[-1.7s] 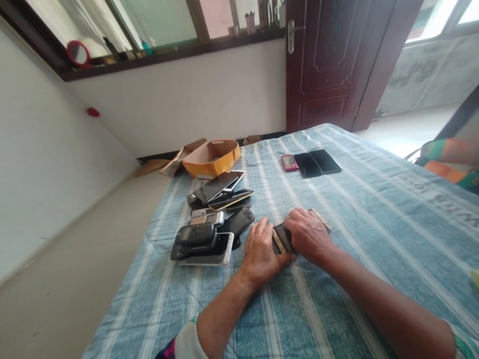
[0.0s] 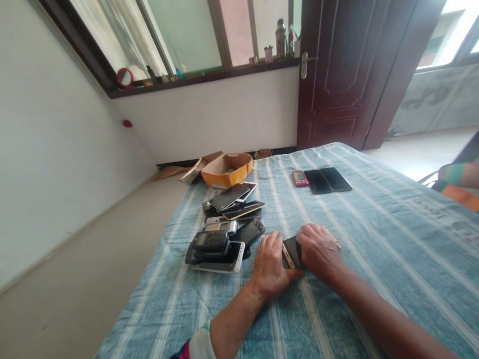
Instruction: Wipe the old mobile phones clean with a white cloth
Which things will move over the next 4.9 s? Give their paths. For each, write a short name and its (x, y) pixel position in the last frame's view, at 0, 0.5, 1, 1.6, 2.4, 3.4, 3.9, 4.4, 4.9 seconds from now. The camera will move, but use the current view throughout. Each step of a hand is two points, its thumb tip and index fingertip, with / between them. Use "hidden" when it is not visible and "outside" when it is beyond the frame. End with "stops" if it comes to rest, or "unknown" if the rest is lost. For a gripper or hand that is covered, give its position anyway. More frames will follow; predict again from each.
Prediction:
gold smartphone with black screen: (308, 248) (307, 247) (309, 247) (308, 247) (307, 248) (309, 245) (309, 244) (307, 243) (307, 236)
left hand: (302, 275)/(288, 243) (299, 275)/(288, 244) (301, 272)/(288, 244) (299, 274)/(289, 243) (300, 276)/(287, 244) (298, 271)/(288, 242) (298, 272)/(289, 240) (295, 268)/(287, 237) (287, 255)/(284, 226)
right hand: (304, 241)/(300, 246) (314, 235)/(311, 240) (298, 243)/(295, 248) (315, 234)/(311, 239) (307, 236)/(305, 242) (302, 234)/(300, 240) (300, 237)/(297, 242) (330, 221)/(322, 223) (324, 216)/(322, 212)

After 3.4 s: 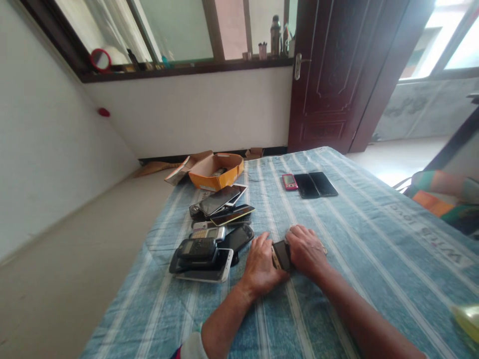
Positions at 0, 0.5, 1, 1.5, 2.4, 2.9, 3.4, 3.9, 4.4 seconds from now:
gold smartphone with black screen: (297, 251) (297, 251) (296, 249) (296, 243) (293, 238) (291, 241) stops
small white cloth: hidden hidden (312, 230) (314, 226) (313, 223) (309, 220) (289, 228) (299, 227) (303, 232)
left hand: (286, 278)/(278, 249) (286, 278)/(279, 247) (283, 274)/(276, 244) (276, 261)/(273, 233) (274, 252)/(273, 232) (271, 246)/(274, 237) stops
right hand: (291, 240)/(289, 246) (289, 244)/(285, 248) (318, 227)/(310, 229) (313, 223)/(310, 218) (315, 224)/(312, 221) (311, 229)/(300, 229) (279, 248)/(271, 250) (290, 240)/(283, 244) (307, 231)/(298, 234)

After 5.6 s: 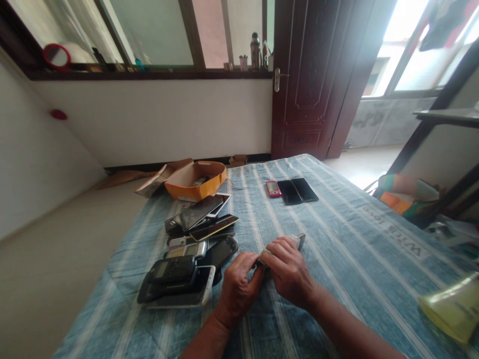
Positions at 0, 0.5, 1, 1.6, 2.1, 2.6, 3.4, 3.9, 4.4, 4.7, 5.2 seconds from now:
small white cloth: (293, 241) (287, 244) (285, 245) (287, 244) (284, 248) (291, 241) (288, 240) (286, 241) stops
left hand: (262, 263)/(265, 263) (261, 264)/(262, 272) (264, 268)/(260, 276) (263, 267)/(262, 276) (262, 264)/(265, 269) (263, 264)/(264, 271) (259, 262)/(262, 263) (260, 263)/(263, 266) (260, 263)/(260, 269) stops
right hand: (269, 261)/(260, 266) (262, 266)/(254, 270) (262, 268)/(251, 270) (262, 266)/(254, 273) (288, 245)/(278, 249) (294, 239)/(286, 240) (291, 239)/(283, 239) (267, 260)/(254, 264) (260, 263)/(248, 268) stops

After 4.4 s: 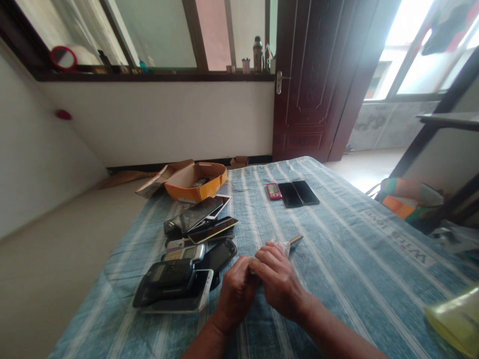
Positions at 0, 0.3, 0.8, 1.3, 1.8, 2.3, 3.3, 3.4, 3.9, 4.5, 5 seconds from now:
right hand: (259, 268)/(247, 273) (259, 268)/(247, 272) (258, 268)/(247, 273) (255, 271)/(245, 278) (269, 258)/(259, 263) (292, 239)/(285, 239) (294, 239)/(286, 236) (294, 239)/(286, 235) (294, 239)/(285, 236) (272, 259)/(260, 260) (256, 269)/(247, 272)

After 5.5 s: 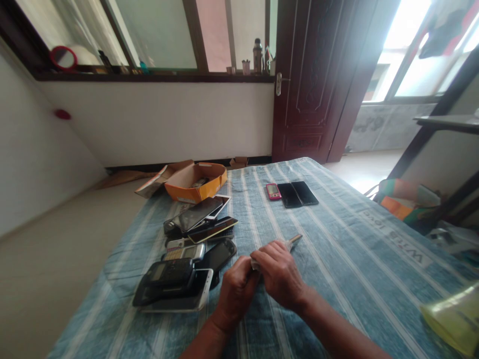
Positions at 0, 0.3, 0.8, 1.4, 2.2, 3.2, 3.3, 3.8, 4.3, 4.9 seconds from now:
gold smartphone with black screen: (275, 254) (275, 253) (275, 254) (275, 253) (277, 254) (266, 264) (264, 264) (258, 260) (254, 265) (261, 253)
small white cloth: (285, 246) (292, 236) (294, 234) (297, 234) (300, 234) (285, 242) (275, 250) (272, 244) (258, 255) (283, 240)
left hand: (257, 266)/(259, 275) (260, 265)/(263, 266) (260, 266)/(263, 268) (259, 265)/(263, 268) (259, 265)/(263, 265) (268, 268)/(268, 253) (269, 268)/(271, 254) (260, 264)/(263, 258) (257, 264)/(262, 259) (257, 262)/(260, 259)
right hand: (259, 259)/(252, 266) (273, 248)/(264, 251) (296, 230)/(290, 227) (297, 226)/(292, 232) (299, 226)/(295, 230) (287, 240)/(278, 239) (280, 247)/(270, 247) (275, 235)/(266, 239) (261, 255)/(255, 261) (281, 225)/(280, 240)

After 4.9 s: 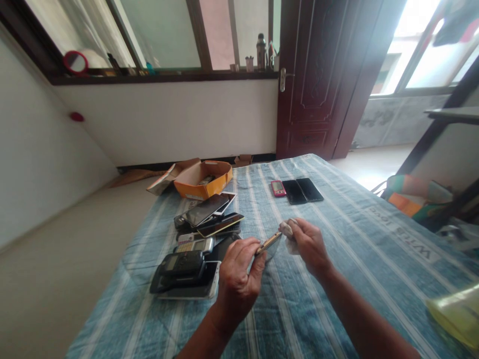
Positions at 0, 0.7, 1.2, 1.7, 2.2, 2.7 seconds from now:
gold smartphone with black screen: (266, 245) (264, 243) (264, 247) (280, 244) (276, 252) (274, 252)
small white cloth: (287, 233) (278, 247) (276, 253) (284, 235) (274, 246) (269, 248)
right hand: (285, 219)/(284, 233) (279, 232)/(272, 245) (273, 240)/(268, 247) (280, 236)/(287, 246) (270, 248)/(279, 253) (268, 250)/(277, 254)

